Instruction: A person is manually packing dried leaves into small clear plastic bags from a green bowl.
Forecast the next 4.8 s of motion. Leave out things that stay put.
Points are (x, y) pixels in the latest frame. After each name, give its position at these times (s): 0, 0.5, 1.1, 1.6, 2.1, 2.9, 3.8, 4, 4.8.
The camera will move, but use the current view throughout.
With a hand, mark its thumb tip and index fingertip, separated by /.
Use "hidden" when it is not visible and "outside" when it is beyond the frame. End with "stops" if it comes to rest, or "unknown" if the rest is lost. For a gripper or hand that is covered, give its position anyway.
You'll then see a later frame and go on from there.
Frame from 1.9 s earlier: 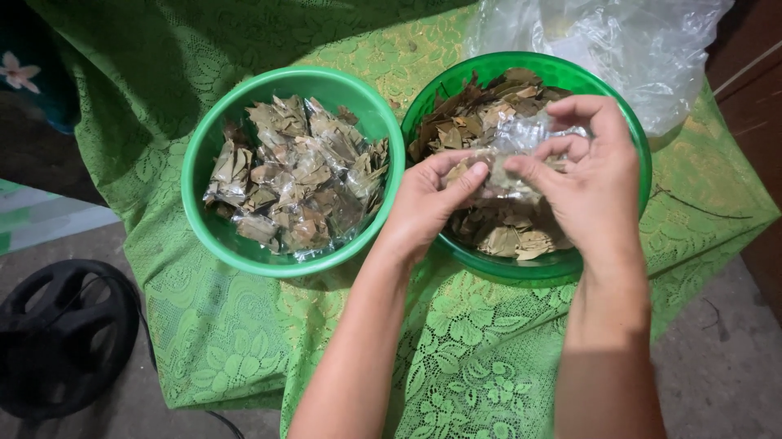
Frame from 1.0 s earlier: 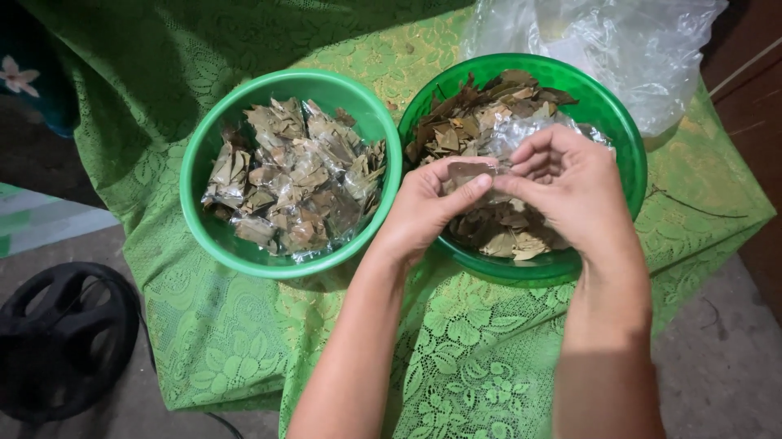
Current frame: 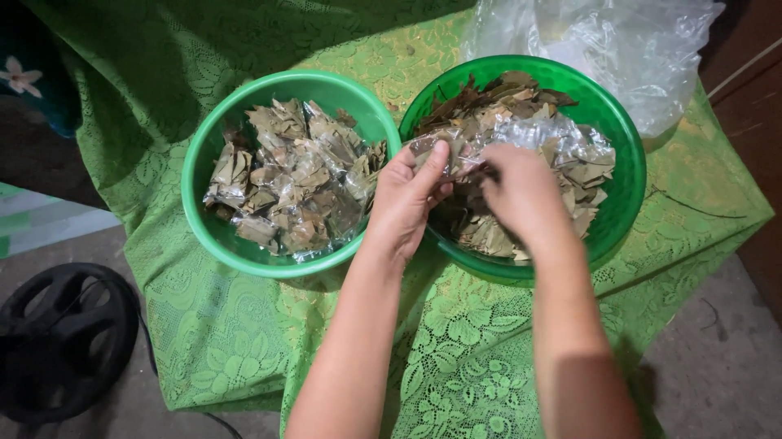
small clear plastic bag of dried leaves: (445, 154) (452, 154) (460, 165) (471, 176) (474, 177) (444, 157) (447, 159) (449, 158) (459, 167)
small dried leaf piece: hidden (519, 133) (491, 158) hidden hidden hidden hidden hidden hidden
left hand: (445, 145)/(443, 146) (455, 154)/(457, 146) (468, 163)/(469, 155) (495, 172)/(495, 165) (497, 178)/(498, 175) (452, 143)/(452, 150) (457, 144)/(459, 151) (459, 156)/(461, 153) (474, 167)/(474, 162)
right hand: (487, 190)/(475, 175) (522, 139)/(545, 120) (493, 160)/(510, 140) (498, 187)/(500, 171) (504, 186)/(515, 173) (474, 213)/(477, 197) (498, 187)/(488, 168) (538, 154)/(536, 134) (487, 169)/(515, 133)

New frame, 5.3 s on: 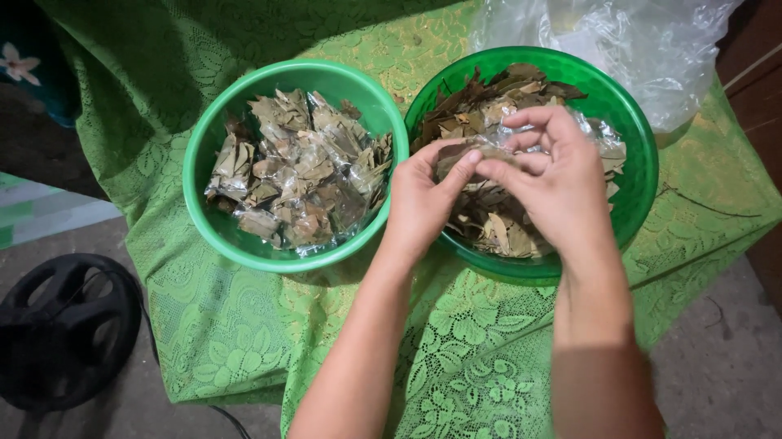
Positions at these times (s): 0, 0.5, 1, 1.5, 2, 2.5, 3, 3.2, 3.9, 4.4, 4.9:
small clear plastic bag of dried leaves: (464, 156) (464, 157) (443, 145) (446, 148) (452, 148) (454, 154) (455, 154) (459, 157) stops
pinch of dried leaf pieces: hidden hidden hidden (524, 160) (525, 150) (529, 153) (533, 154) (523, 157) (509, 157) (502, 159) hidden
left hand: (479, 157)/(482, 147) (476, 158)/(484, 147) (449, 135)/(452, 129) (457, 143)/(464, 129) (462, 148)/(468, 135) (467, 153)/(468, 141) (469, 155)/(474, 149) (473, 160)/(480, 146) stops
right hand: (481, 169)/(505, 126) (486, 167)/(508, 115) (462, 230)/(464, 209) (551, 153)/(564, 177) (551, 155)/(550, 140) (555, 159)/(551, 139) (560, 156)/(558, 140) (548, 162)/(541, 147) (528, 156)/(528, 134) (525, 162)/(521, 132) (486, 172)/(506, 132)

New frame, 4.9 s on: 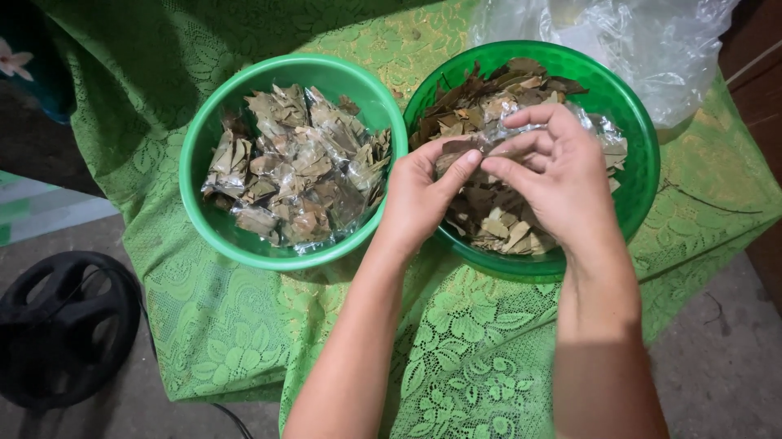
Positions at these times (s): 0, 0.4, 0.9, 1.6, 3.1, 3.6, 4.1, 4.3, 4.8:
small clear plastic bag of dried leaves: (462, 154) (462, 154) (460, 151) (468, 147) (294, 96) (322, 102) stops
small clear plastic bag: hidden hidden hidden hidden hidden hidden (545, 117) (522, 111) (550, 117)
left hand: (478, 156)/(483, 146) (481, 161)/(486, 147) (481, 162)/(484, 142) (476, 147)/(469, 137) (316, 92)/(287, 47) (538, 131)/(537, 117) (546, 87)/(541, 85) (524, 78)/(526, 61) (544, 71)/(539, 44)
right hand: (485, 168)/(505, 128) (488, 167)/(488, 135) (490, 156)/(497, 123) (493, 138)/(500, 117) (600, 124)/(599, 109) (645, 120)/(645, 108) (629, 125)/(628, 111) (621, 124)/(618, 111) (605, 116)/(620, 87)

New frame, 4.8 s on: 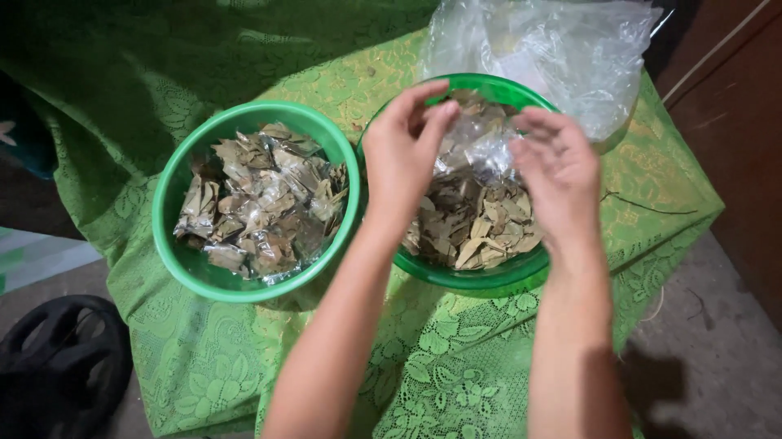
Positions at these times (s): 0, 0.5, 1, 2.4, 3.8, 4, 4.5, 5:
small clear plastic bag: (467, 144) (442, 197) (440, 200) (413, 186) (400, 178) (424, 184) (418, 181) (391, 182)
long dried bay leaf: hidden hidden hidden (484, 153) (452, 155) (448, 173) (434, 172) (468, 150)
left hand: (454, 106)/(448, 83) (439, 200)/(435, 192) (436, 189)/(435, 185) (391, 180)/(396, 180) (383, 173)/(397, 171) (413, 185)/(420, 181) (409, 186)/(415, 180) (391, 180)/(402, 176)
right hand: (511, 141)/(522, 114) (441, 174)/(439, 170) (447, 183)/(442, 177) (515, 157)/(517, 138) (483, 144)/(497, 141) (445, 159)/(453, 155) (442, 158)/(454, 157) (472, 148)/(491, 132)

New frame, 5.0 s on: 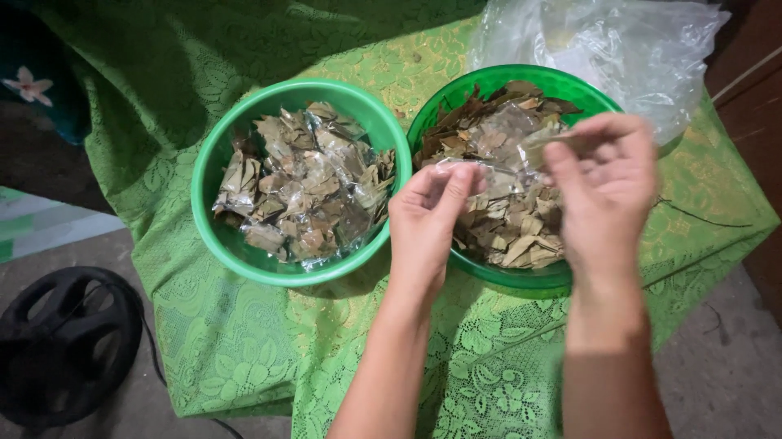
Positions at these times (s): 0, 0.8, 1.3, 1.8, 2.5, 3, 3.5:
small clear plastic bag: (467, 174) (451, 172) (461, 172) (473, 185) (438, 154) (451, 165) (442, 165)
long dried bay leaf: (550, 146) (494, 181) (478, 172) (478, 187) (443, 157) (454, 164) (447, 164)
left hand: (469, 173)/(478, 168) (455, 166)/(463, 163) (472, 176)/(461, 158) (479, 185)/(476, 165) (433, 165)/(419, 146) (437, 170)/(431, 152) (432, 169)/(427, 153)
right hand: (553, 145)/(582, 128) (504, 183)/(513, 176) (489, 187)/(493, 165) (500, 176)/(517, 157) (467, 221)/(464, 214) (500, 198)/(492, 183) (475, 220)/(464, 192)

